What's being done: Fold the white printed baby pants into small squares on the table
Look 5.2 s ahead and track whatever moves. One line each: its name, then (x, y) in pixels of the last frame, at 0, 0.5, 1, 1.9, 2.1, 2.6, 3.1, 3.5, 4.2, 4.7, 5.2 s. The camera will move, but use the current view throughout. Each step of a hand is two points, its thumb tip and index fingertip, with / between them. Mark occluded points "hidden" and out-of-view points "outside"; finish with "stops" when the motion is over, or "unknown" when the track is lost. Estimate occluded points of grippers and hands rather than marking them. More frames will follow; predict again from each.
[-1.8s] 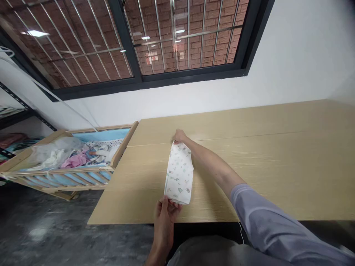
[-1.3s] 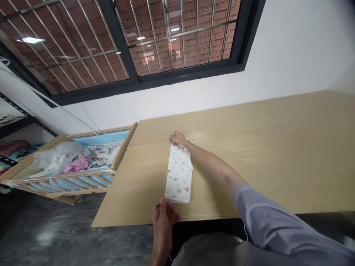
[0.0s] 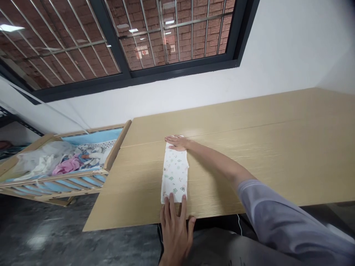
white printed baby pants: (175, 171) (175, 171) (181, 177) (181, 158) (180, 156) (180, 156) (180, 156) (180, 156) (180, 156) (179, 156) (185, 164)
left hand: (187, 216)/(185, 198) (170, 204)/(167, 189) (174, 220)/(179, 213) (169, 144)/(171, 143) (169, 141)/(172, 141) (177, 157)/(172, 153) (185, 179)/(178, 171) (185, 179)/(178, 170) (180, 179)/(178, 171) (171, 174)/(174, 174) (176, 179)/(177, 180)
right hand: (169, 148)/(165, 142) (168, 168)/(167, 163) (194, 222)/(187, 212) (183, 140)/(181, 142) (182, 139)/(180, 141) (178, 140)/(176, 138) (170, 171)/(163, 163) (170, 156)/(166, 147) (176, 148)/(173, 138) (191, 167)/(189, 166) (199, 175)/(194, 175)

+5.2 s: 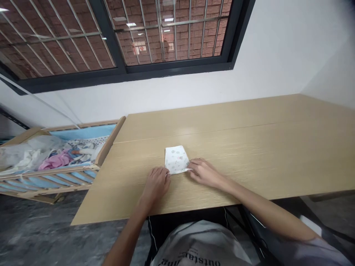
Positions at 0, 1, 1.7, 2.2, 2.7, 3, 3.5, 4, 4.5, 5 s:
white printed baby pants: (176, 160) (178, 154) (177, 153) (177, 153) (178, 154) (177, 151) (182, 152) (181, 159) stops
left hand: (167, 175)/(169, 176) (167, 149)/(169, 149) (183, 154)/(179, 144) (178, 157)/(171, 146) (172, 166)/(172, 161) (171, 155)/(172, 154) (174, 156)/(172, 158) (175, 165)/(172, 168) (197, 180)/(187, 171) (194, 179)/(187, 167)
right hand: (189, 171)/(185, 172) (184, 145)/(184, 144) (174, 161)/(172, 147) (182, 155)/(182, 145) (186, 164)/(183, 149) (186, 156)/(183, 150) (183, 144)/(180, 139) (180, 152)/(179, 146) (178, 171)/(168, 160) (181, 161)/(173, 153)

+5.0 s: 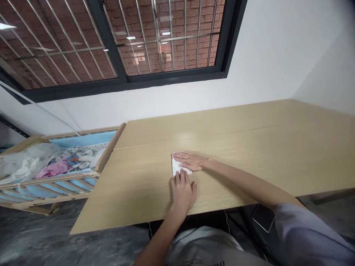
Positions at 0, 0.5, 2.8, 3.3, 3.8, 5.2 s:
white printed baby pants: (181, 164) (181, 164) (133, 257) (116, 260) (120, 248) (185, 168)
left hand: (194, 182)/(187, 171) (179, 171)/(175, 168) unknown
right hand: (180, 165)/(172, 157) (184, 145)/(181, 139) (129, 265)/(132, 239) (141, 243)/(136, 242) (148, 213)/(145, 206) (189, 139)/(190, 137)

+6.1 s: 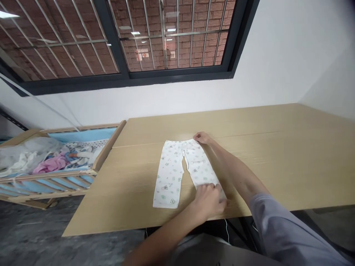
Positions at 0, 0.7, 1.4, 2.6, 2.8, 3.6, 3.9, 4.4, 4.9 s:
white printed baby pants: (184, 170) (184, 170) (172, 173) stops
left hand: (229, 202)/(219, 195) (215, 192)/(216, 195) (166, 200)/(170, 205) (166, 222)/(169, 212) (174, 223)/(173, 207) (176, 225)/(180, 208) (177, 227)/(180, 209) (178, 226)/(180, 209) (163, 216)/(168, 204)
right hand: (194, 139)/(195, 140) (192, 140)/(194, 138) (169, 140)/(171, 139) (155, 173)/(152, 169) (159, 202)/(147, 192) (167, 183)/(157, 174) (168, 163)/(161, 156) (170, 151)/(165, 145) (180, 207)/(173, 198)

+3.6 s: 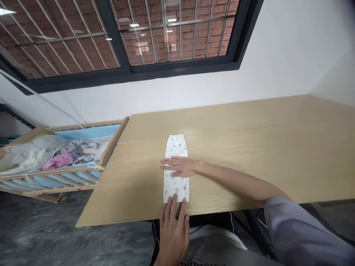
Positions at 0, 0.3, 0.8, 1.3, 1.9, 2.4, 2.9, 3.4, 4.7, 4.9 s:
white printed baby pants: (176, 168) (176, 168) (176, 168) (176, 168) (183, 177) (181, 157) stops
left hand: (183, 217)/(186, 200) (183, 218)/(186, 201) (184, 217)/(186, 201) (170, 208)/(174, 197) (171, 215)/(181, 209) (171, 144)/(174, 143) (171, 142)/(174, 142) (181, 167)/(177, 158) (182, 182)/(180, 171) (181, 180)/(180, 172)
right hand: (172, 177)/(161, 168) (172, 157)/(165, 151) (174, 146)/(169, 140) (186, 199)/(179, 191) (203, 213)/(195, 206) (188, 145)/(186, 144) (183, 142)/(183, 142) (175, 151)/(170, 142) (174, 148)/(170, 141) (174, 146)/(170, 138)

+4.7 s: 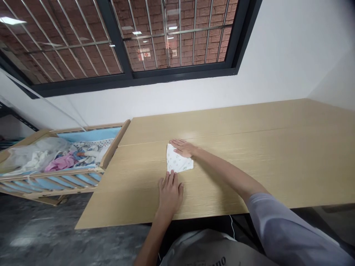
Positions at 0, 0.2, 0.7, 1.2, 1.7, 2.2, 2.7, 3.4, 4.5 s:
white printed baby pants: (179, 158) (179, 158) (178, 157) (181, 163) (181, 156) (181, 157) (181, 155) (181, 155) (183, 152)
left hand: (181, 184)/(179, 174) (180, 183)/(179, 175) (170, 173)/(174, 175) (170, 178)/(173, 180) (169, 151)/(171, 151) (169, 152)/(171, 152) (187, 159)/(180, 146) (181, 160)/(173, 151) (175, 153)/(175, 152)
right hand: (174, 150)/(170, 143) (173, 149)/(170, 141) (190, 170)/(188, 167) (196, 174)/(194, 174) (190, 148)/(189, 149) (189, 149)/(189, 147) (179, 164)/(177, 149) (185, 157)/(186, 148) (190, 150)/(188, 143)

